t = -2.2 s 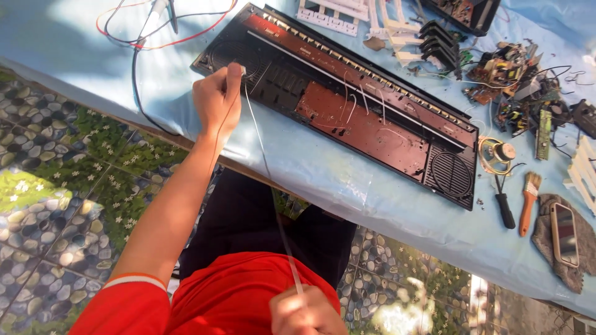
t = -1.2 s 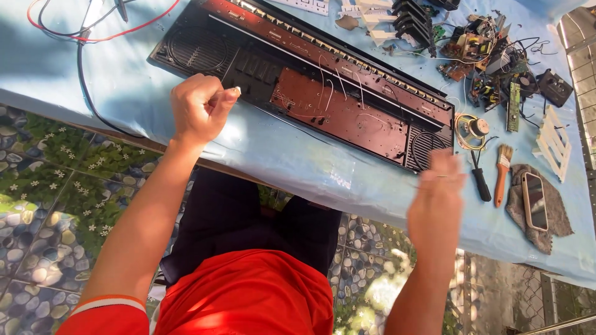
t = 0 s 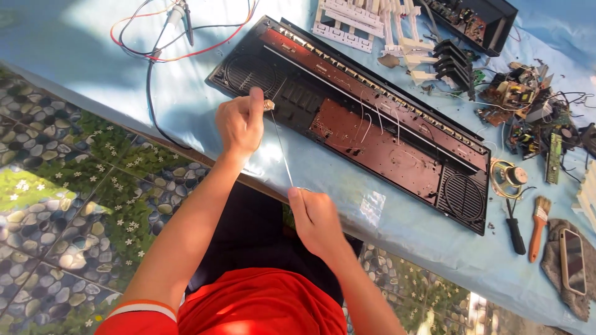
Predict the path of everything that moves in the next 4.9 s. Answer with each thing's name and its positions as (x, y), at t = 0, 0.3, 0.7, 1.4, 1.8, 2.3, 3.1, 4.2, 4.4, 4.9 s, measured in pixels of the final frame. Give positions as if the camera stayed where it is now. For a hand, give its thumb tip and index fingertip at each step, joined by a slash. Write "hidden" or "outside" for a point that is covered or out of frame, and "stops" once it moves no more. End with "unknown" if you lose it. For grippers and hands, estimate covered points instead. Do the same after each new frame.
clear-handled tester screwdriver: (262, 105) (243, 98) (230, 88) (233, 86) (235, 90) (237, 93) (236, 92) (234, 90) (237, 81) (262, 147)
thin black-and-white wire with connector: (287, 167) (264, 166) (251, 148) (254, 143) (256, 149) (256, 150) (255, 150) (273, 136) (289, 130) (324, 181)
left hand: (259, 88)/(250, 124) (221, 86)/(236, 117) (209, 73)/(219, 103) (212, 72)/(219, 100) (214, 75)/(220, 99) (219, 76)/(226, 104) (220, 77)/(225, 104) (219, 72)/(223, 104) (239, 83)/(228, 100) (283, 153)/(266, 162)
right hand: (292, 190)/(304, 221) (273, 184)/(282, 214) (260, 175)/(268, 207) (262, 173)/(272, 198) (262, 179)/(271, 204) (264, 177)/(267, 205) (263, 178)/(258, 216) (291, 159)/(292, 195) (305, 153)/(319, 181) (348, 198)/(346, 225)

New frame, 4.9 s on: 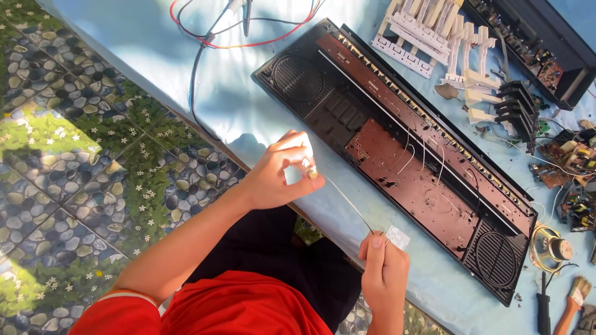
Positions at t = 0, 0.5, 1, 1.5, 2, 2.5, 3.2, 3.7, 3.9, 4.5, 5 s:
clear-handled tester screwdriver: (304, 164) (312, 214) (312, 241) (314, 211) (345, 242) (356, 285) (375, 273) (358, 242) (351, 236) (361, 247) (367, 265)
thin black-and-white wire with connector: (359, 214) (369, 247) (361, 274) (346, 265) (340, 310) (405, 325) (442, 291) (456, 332) (437, 331) (438, 322) (420, 298)
left hand: (324, 176)/(303, 180) (345, 211)/(317, 207) (351, 237)/(317, 235) (341, 220)/(310, 226) (382, 251)/(342, 253) (392, 294)/(363, 292) (396, 294)/(373, 269) (383, 264)/(355, 252) (376, 258)/(341, 244) (384, 260)/(351, 257) (392, 287)/(366, 277)
right hand: (378, 237)/(369, 263) (382, 273)/(362, 288) (380, 281)/(358, 284) (343, 275)/(359, 299) (317, 323)/outside outside (428, 302)/(403, 273) outside outside outside outside

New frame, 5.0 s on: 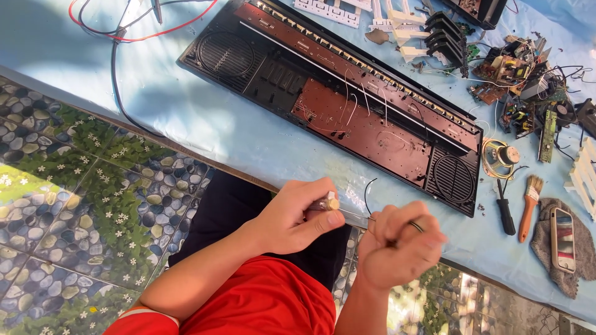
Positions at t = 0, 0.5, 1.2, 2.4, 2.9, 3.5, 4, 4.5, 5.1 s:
clear-handled tester screwdriver: (319, 205) (324, 203) (320, 194) (317, 198) (324, 201) (320, 189) (314, 225) (257, 139) (232, 111)
thin black-and-white wire with connector: (371, 218) (371, 193) (416, 229) (391, 178) (384, 191) (350, 204) (346, 259) (281, 179) (251, 136)
left hand: (343, 215)/(323, 216) (351, 217)/(328, 209) (338, 200)/(317, 211) (339, 206)/(323, 210) (345, 209)/(328, 213) (342, 198)/(324, 203) (334, 244)/(311, 222) (296, 128)/(246, 144) (222, 58)/(208, 83)
right hand: (435, 235)/(396, 247) (381, 195)/(361, 203) (478, 232)/(448, 237) (438, 187)/(408, 193) (417, 179)/(392, 190) (345, 202)/(342, 231) (329, 242)/(343, 268) (280, 162)/(290, 197) (230, 104)/(240, 127)

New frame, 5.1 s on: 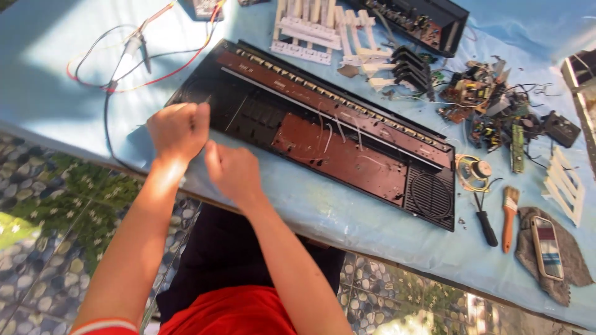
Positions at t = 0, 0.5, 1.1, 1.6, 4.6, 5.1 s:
clear-handled tester screwdriver: (212, 153) (199, 138) (212, 137) (198, 135) (66, 122) (171, 198)
thin black-and-white wire with connector: (231, 175) (213, 149) (224, 155) (226, 154) (193, 233) (310, 259)
left hand: (202, 107)/(190, 130) (200, 113)/(194, 132) (207, 116)/(201, 139) (213, 118)/(207, 137) (67, 91)/(112, 122) (255, 252)/(239, 237)
right hand: (211, 147)/(221, 167) (216, 153)/(236, 177) (232, 163)/(246, 189) (233, 165)/(247, 190) unknown

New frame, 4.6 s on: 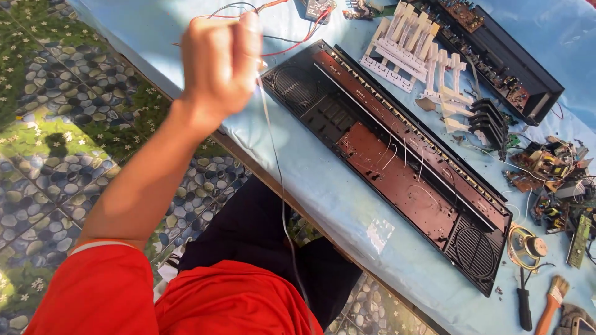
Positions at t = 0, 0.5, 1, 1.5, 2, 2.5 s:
clear-handled tester screwdriver: (233, 58) (288, 150) (289, 171) (308, 207) (313, 249) (309, 211)
thin black-and-white wire with connector: (282, 191) (360, 262) (403, 269) (356, 250) (362, 267) (365, 300)
left hand: (253, 32)/(257, 71) (350, 224)/(326, 208) (344, 211)/(321, 210) (336, 246)/(316, 227) (355, 282)/(312, 251) (335, 279)/(304, 279)

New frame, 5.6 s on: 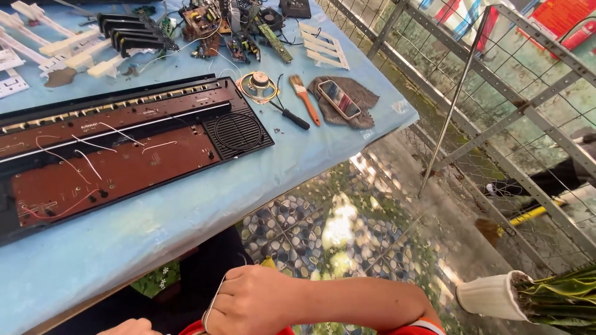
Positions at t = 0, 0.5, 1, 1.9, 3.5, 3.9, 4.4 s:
clear-handled tester screwdriver: hidden (174, 318) outside (140, 295) (133, 307) (130, 313) (148, 314)
thin black-and-white wire with connector: (212, 302) (215, 267) (208, 306) (203, 220) (207, 249) (207, 271) (187, 272)
right hand: (198, 323)/(235, 319) (196, 278)/(235, 286) (192, 307)/(225, 320) (179, 241)/(204, 256) (212, 270)/(225, 271) (212, 284)/(228, 284) (176, 289)/(216, 291)

